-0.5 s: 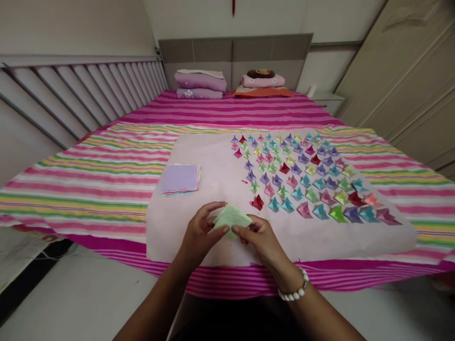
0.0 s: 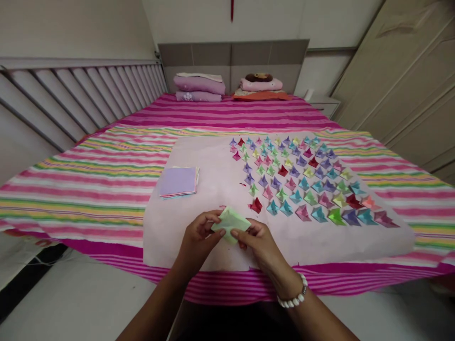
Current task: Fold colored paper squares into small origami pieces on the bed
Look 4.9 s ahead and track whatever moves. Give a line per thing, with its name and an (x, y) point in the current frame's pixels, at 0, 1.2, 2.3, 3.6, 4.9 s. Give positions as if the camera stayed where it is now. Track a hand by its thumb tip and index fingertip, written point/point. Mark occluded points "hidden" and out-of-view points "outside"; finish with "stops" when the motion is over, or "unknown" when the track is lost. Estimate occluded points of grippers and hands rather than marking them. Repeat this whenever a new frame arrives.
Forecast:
light green origami paper: (231, 223) (234, 226) (232, 224) (228, 226) (240, 242)
left hand: (225, 230)/(219, 224) (223, 228)/(219, 212) (230, 228)/(216, 221) (230, 230)/(226, 217) (235, 242)/(227, 252)
right hand: (232, 230)/(235, 231) (238, 227)/(236, 213) (234, 230)/(235, 223) (236, 227)/(238, 232) (240, 223)/(242, 234)

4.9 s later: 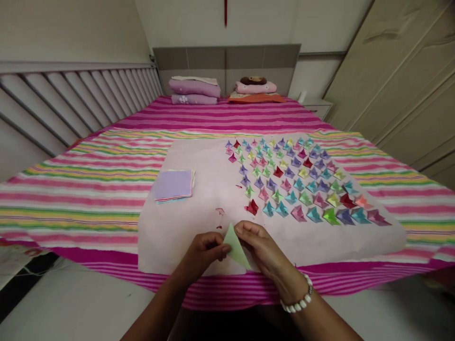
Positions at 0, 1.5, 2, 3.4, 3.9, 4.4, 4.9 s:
light green origami paper: (235, 246) (226, 229) (234, 233) (231, 227) (227, 227) stops
left hand: (231, 246)/(223, 257) (226, 234)/(222, 213) (227, 234)/(227, 223) (226, 236)/(232, 228) (225, 228)/(228, 225) (229, 221)/(227, 226) (228, 222)/(231, 220)
right hand: (235, 227)/(237, 238) (234, 231)/(225, 232) (241, 228)/(235, 226) (237, 219)/(234, 225) (230, 232)/(235, 244) (228, 231)/(229, 245) (227, 238)/(230, 248)

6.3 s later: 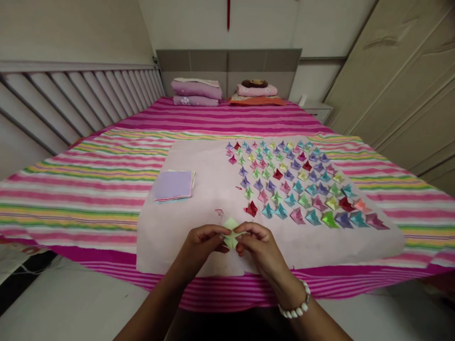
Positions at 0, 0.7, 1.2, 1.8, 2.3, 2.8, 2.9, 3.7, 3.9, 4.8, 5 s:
light green origami paper: (231, 234) (232, 232) (231, 224) (237, 249) (232, 231) (234, 238) (235, 238) (230, 231) (230, 236) (227, 227) (228, 228)
left hand: (227, 235)/(229, 233) (225, 232)/(230, 228) (231, 231)/(229, 228) (236, 246)/(239, 243) (229, 230)/(229, 232) (229, 234)/(232, 231) (227, 235)/(232, 233) (233, 236)/(229, 233) (231, 234)/(229, 239) (229, 231)/(230, 229) (231, 235)/(226, 229)
right hand: (236, 235)/(235, 231) (233, 236)/(235, 221) (238, 228)/(244, 209) (238, 246)/(238, 240) (236, 232)/(241, 233) (237, 232)/(237, 230) (239, 233)/(237, 229) (232, 234)/(237, 217) (235, 234)/(234, 214) (239, 227)/(239, 213) (233, 233)/(233, 229)

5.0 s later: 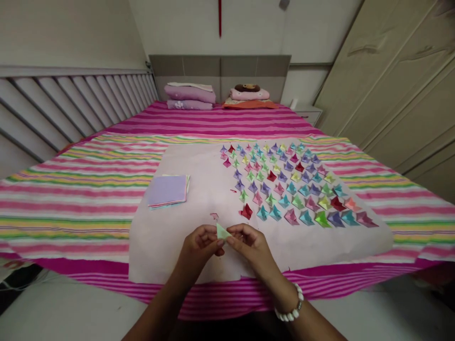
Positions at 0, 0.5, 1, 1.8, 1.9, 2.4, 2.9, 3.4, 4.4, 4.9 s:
light green origami paper: (223, 233) (222, 233) (226, 244) (225, 238) (224, 238) (228, 238) (222, 234) (217, 237) (223, 235) (226, 239)
left hand: (225, 241)/(221, 234) (221, 237)/(219, 233) (223, 242)/(226, 240) (228, 244)/(223, 230) (225, 243)/(221, 229) (223, 248)/(232, 234) (223, 240)/(226, 244) (227, 236)/(225, 232) (220, 239)/(214, 235) (225, 245)/(221, 238)
right hand: (227, 238)/(227, 234) (225, 241)/(230, 247) (229, 237)/(228, 243) (228, 242)/(224, 242) (227, 240)/(223, 240) (228, 234)/(227, 233) (226, 242)/(227, 245) (221, 246)/(225, 253) (222, 242)/(223, 253) (228, 244)/(230, 234)

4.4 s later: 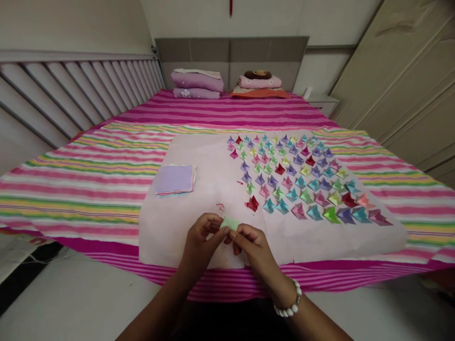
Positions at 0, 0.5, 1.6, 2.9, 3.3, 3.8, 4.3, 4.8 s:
left hand: (227, 228)/(221, 224) (232, 234)/(227, 227) (230, 231)/(230, 231) (233, 235)/(230, 232) (233, 236)/(235, 227) (230, 232)/(231, 232) (229, 233)/(232, 233) (229, 233)/(222, 243)
right hand: (229, 231)/(229, 241) (235, 233)/(237, 224) (235, 232)/(235, 230) (234, 230)/(240, 205) (233, 235)/(242, 210) (232, 234)/(234, 221) (233, 232)/(235, 235) (235, 230)/(238, 235)

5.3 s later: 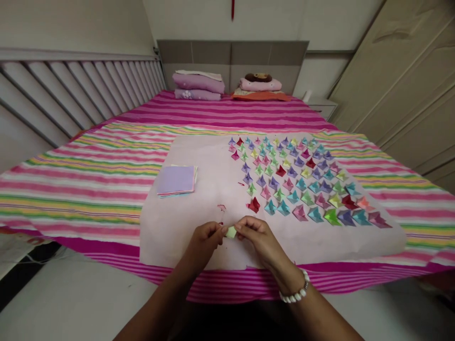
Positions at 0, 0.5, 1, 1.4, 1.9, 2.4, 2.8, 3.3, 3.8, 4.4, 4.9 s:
light green origami paper: (231, 232) (229, 228) (230, 222) (217, 211) stops
left hand: (229, 226)/(220, 242) (225, 219)/(220, 236) (225, 223)/(228, 222) (213, 208)/(217, 211) (212, 207)/(215, 207) (214, 209)/(217, 210) (212, 208)/(216, 209) (213, 210)/(215, 207) (213, 209)/(216, 210) (213, 210)/(217, 211) (212, 209)/(212, 208)
right hand: (235, 222)/(236, 230) (234, 222)/(232, 224) (233, 215)/(231, 221) (221, 208)/(216, 207) (219, 206)/(215, 207) (220, 209)/(217, 211) (217, 208)/(215, 210) (219, 208)/(217, 210) (219, 208)/(216, 210) (220, 210)/(219, 211) (223, 209)/(222, 208)

